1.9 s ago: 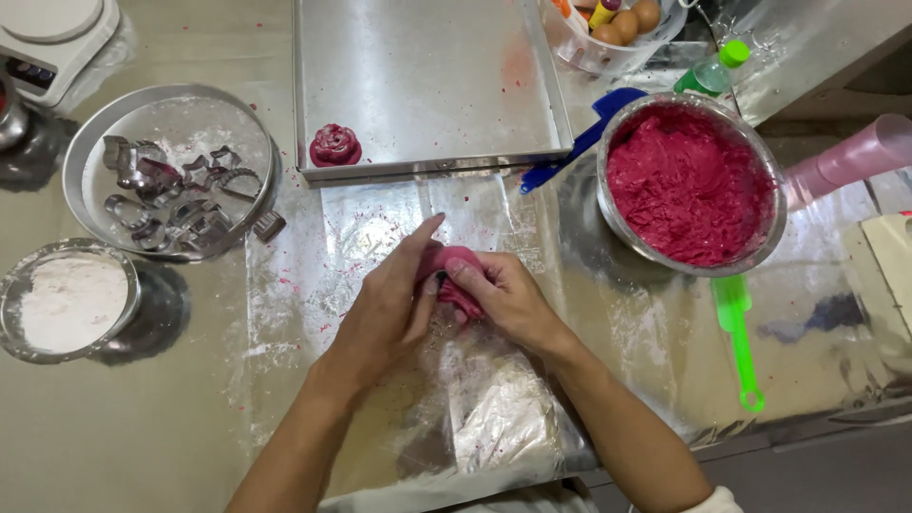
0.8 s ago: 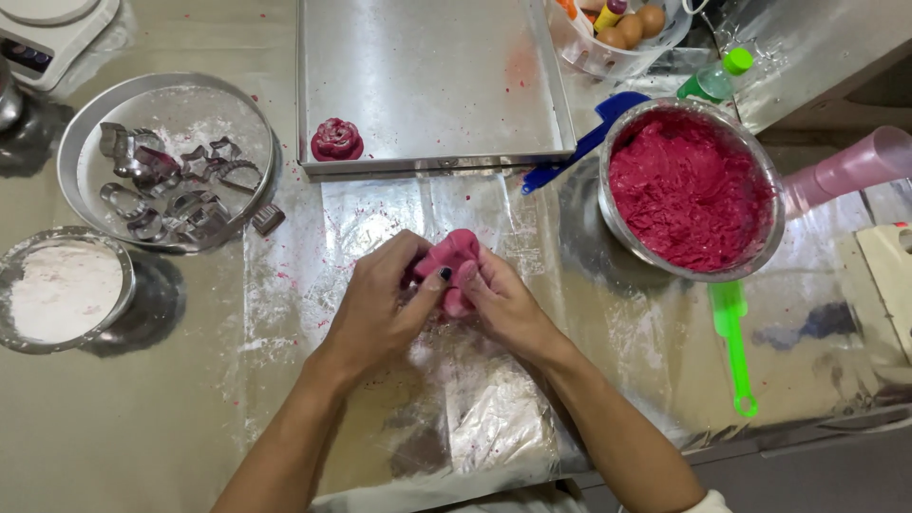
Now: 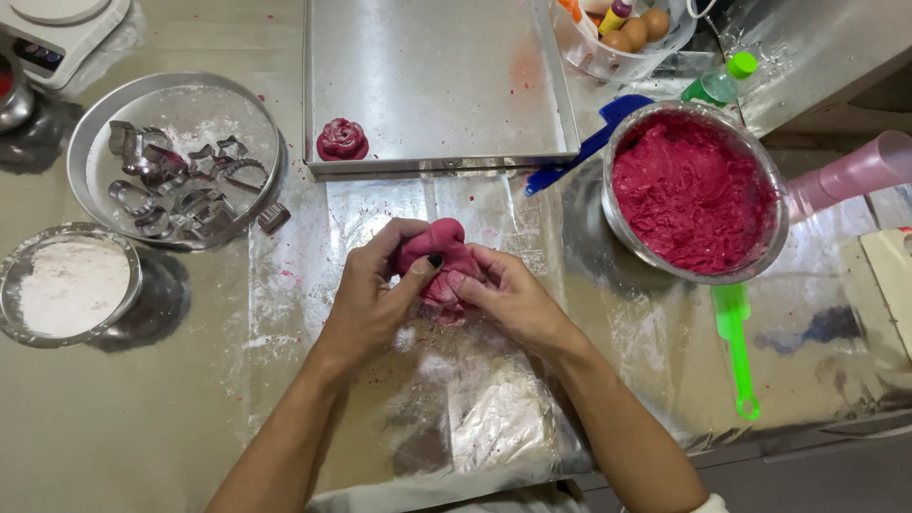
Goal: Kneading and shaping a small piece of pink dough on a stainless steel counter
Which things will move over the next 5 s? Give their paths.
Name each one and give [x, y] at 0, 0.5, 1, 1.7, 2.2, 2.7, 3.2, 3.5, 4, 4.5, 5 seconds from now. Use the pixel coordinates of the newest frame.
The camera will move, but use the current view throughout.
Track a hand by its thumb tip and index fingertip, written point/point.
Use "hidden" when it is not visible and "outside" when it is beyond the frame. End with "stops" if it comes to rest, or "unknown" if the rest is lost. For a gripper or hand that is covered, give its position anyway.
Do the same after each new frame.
small piece of pink dough: [442, 262] [456, 263] [440, 262] [450, 266] [464, 260] [461, 256] [451, 262] [445, 264] [464, 286] [445, 274] [457, 263]
left hand: [436, 258]/[448, 237] [415, 263]/[438, 252] [445, 287]/[425, 211] [431, 257]/[431, 256] [432, 255]/[453, 240] [463, 288]/[448, 228] [436, 265]/[433, 273] [442, 263]/[454, 250] [435, 279]/[473, 260] [446, 266]/[441, 265] [460, 282]/[454, 243]
right hand: [442, 281]/[438, 270] [442, 284]/[449, 264] [484, 247]/[436, 259] [446, 278]/[431, 286] [451, 272]/[444, 268] [457, 243]/[441, 262] [435, 306]/[443, 277] [440, 300]/[450, 298] [483, 248]/[441, 277] [461, 262]/[447, 269] [442, 280]/[445, 261]

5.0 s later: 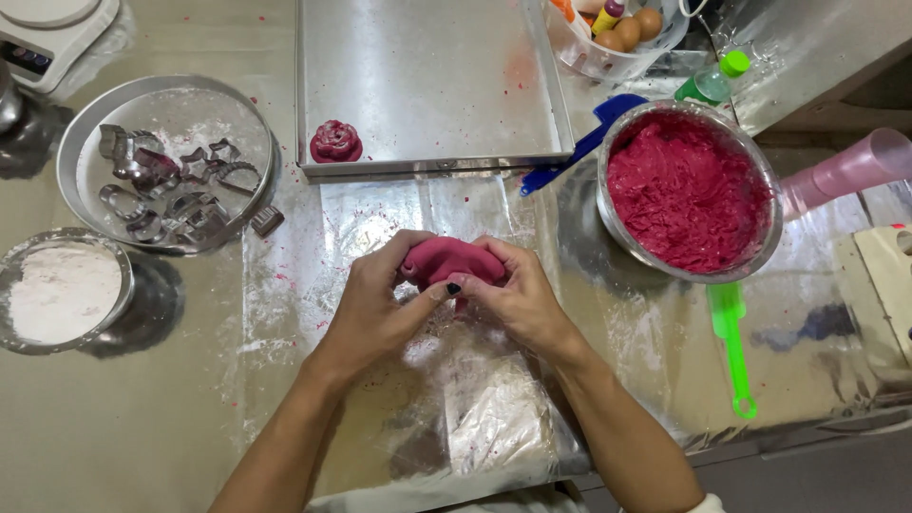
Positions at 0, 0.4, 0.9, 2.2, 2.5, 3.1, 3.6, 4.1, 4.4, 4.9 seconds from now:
small piece of pink dough: [452, 264] [436, 269] [473, 245] [446, 259] [447, 266] [438, 268] [440, 250] [447, 264] [449, 269] [439, 265]
left hand: [455, 283]/[449, 243] [424, 272]/[435, 240] [452, 293]/[471, 219] [416, 265]/[433, 244] [419, 274]/[443, 228] [435, 265]/[437, 247] [420, 254]/[418, 229] [450, 279]/[425, 232] [445, 268]/[447, 248] [422, 270]/[443, 243]
right hand: [438, 280]/[439, 262] [446, 262]/[430, 274] [478, 234]/[447, 253] [509, 243]/[444, 250] [472, 252]/[448, 250] [438, 288]/[440, 265] [473, 241]/[484, 225] [446, 276]/[427, 254] [444, 269]/[428, 246] [450, 277]/[434, 257]

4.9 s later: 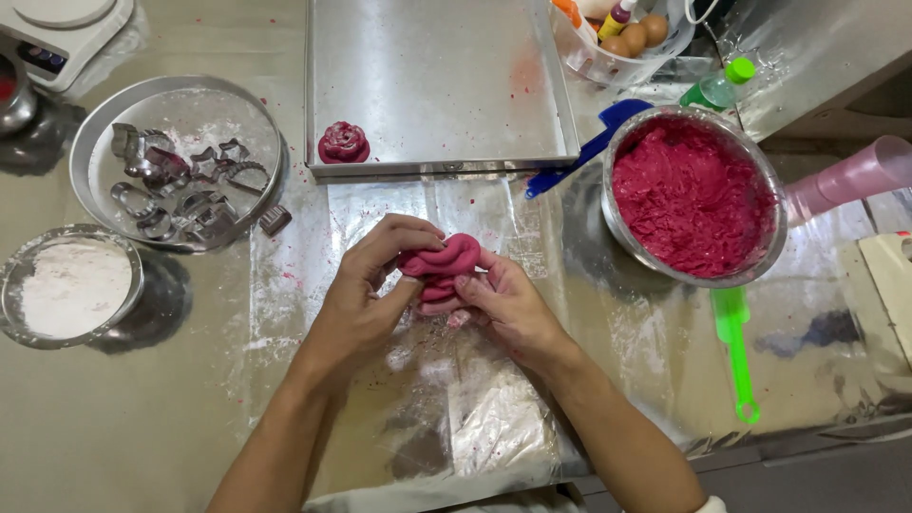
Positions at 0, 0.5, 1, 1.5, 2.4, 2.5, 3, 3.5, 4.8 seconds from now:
small piece of pink dough: [443, 265] [445, 266] [451, 262] [460, 253] [453, 262] [450, 267] [461, 267] [445, 259] [451, 257]
left hand: [427, 270]/[448, 243] [445, 275]/[449, 250] [443, 278]/[438, 247] [438, 293]/[451, 225] [439, 269]/[444, 259] [439, 268]/[444, 266] [449, 288]/[459, 264] [442, 268]/[437, 242] [417, 264]/[452, 239]
right hand: [453, 277]/[438, 257] [443, 301]/[446, 225] [456, 250]/[444, 257] [490, 220]/[454, 263] [476, 254]/[434, 258] [468, 249]/[443, 249] [490, 225]/[465, 248] [437, 292]/[440, 246] [459, 278]/[444, 244]

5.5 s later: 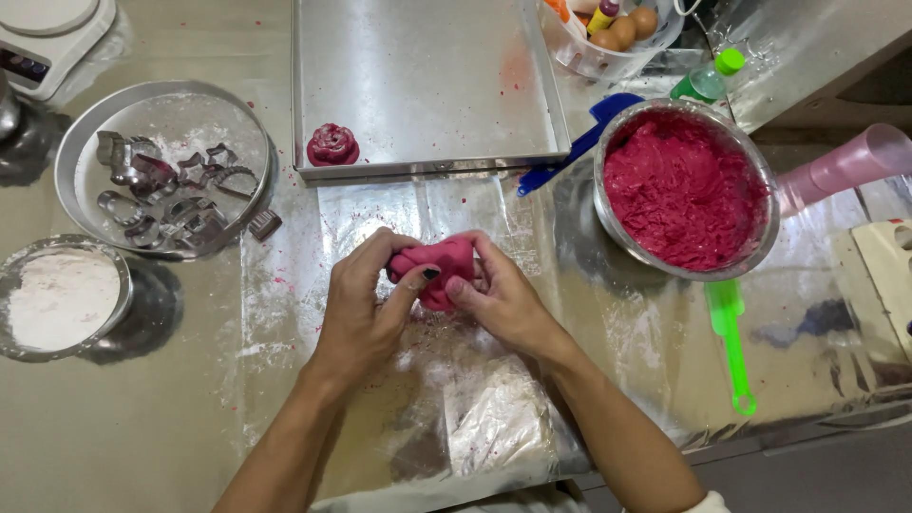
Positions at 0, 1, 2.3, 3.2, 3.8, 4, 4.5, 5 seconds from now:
small piece of pink dough: [435, 269] [461, 269] [451, 278] [449, 254] [452, 260] [447, 259] [435, 291] [440, 268]
left hand: [431, 268]/[427, 256] [451, 298]/[458, 234] [455, 296]/[400, 227] [433, 287]/[449, 237] [456, 294]/[453, 239] [432, 274]/[445, 243] [449, 301]/[472, 247] [430, 284]/[432, 262]
right hand: [440, 279]/[438, 239] [486, 229]/[457, 286] [448, 286]/[425, 283] [454, 251]/[435, 260] [462, 250]/[448, 270] [476, 251]/[445, 267] [436, 285]/[418, 281] [453, 275]/[455, 251]

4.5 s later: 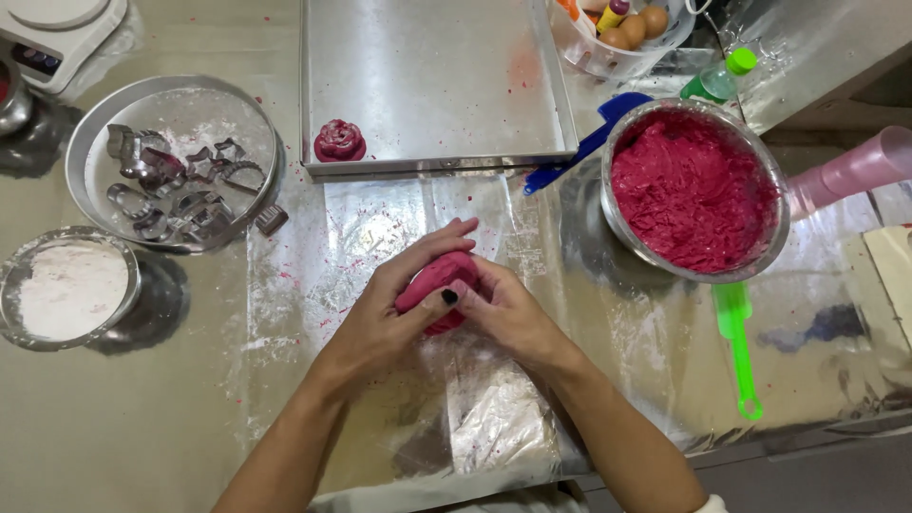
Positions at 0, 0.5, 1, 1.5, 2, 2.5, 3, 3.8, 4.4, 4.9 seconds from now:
small piece of pink dough: [440, 288] [445, 265] [444, 266] [446, 267] [446, 267] [446, 268] [447, 268] [448, 269] [319, 202] [108, 243]
left hand: [453, 298]/[478, 245] [435, 281]/[437, 260] [434, 283]/[433, 269] [433, 283]/[434, 268] [433, 283]/[434, 270] [434, 282]/[434, 271] [434, 282]/[434, 270] [435, 281]/[434, 270] [339, 223]/[317, 220] [117, 253]/[104, 241]
right hand: [441, 282]/[423, 278] [458, 272]/[460, 249] [460, 267]/[464, 254] [461, 265]/[464, 256] [461, 268]/[465, 255] [460, 267]/[465, 256] [461, 268]/[464, 256] [462, 267]/[465, 255] [501, 263]/[493, 239] [475, 280]/[469, 263]

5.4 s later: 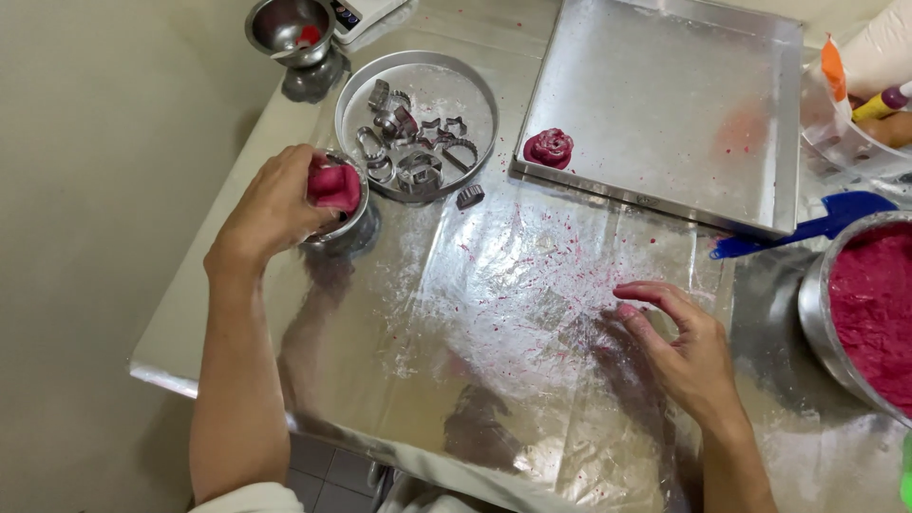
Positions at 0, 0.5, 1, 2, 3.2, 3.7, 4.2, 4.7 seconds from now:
small piece of pink dough: [332, 187] [304, 170] [304, 209] [304, 145] [638, 309] [665, 320] [635, 309] [644, 305]
left hand: [339, 215]/[330, 173] [314, 178]/[309, 153] [313, 202]/[307, 170] [286, 138]/[309, 117] [657, 341]/[658, 275] [653, 340]/[647, 303] [628, 294]/[625, 278] [642, 330]/[658, 279]
right hand: [623, 311]/[616, 298] [615, 315]/[609, 301] [605, 321]/[599, 305] [606, 324]/[602, 305] [688, 265]/[605, 271] [689, 275]/[650, 313] [674, 301]/[638, 280] [663, 305]/[658, 278]

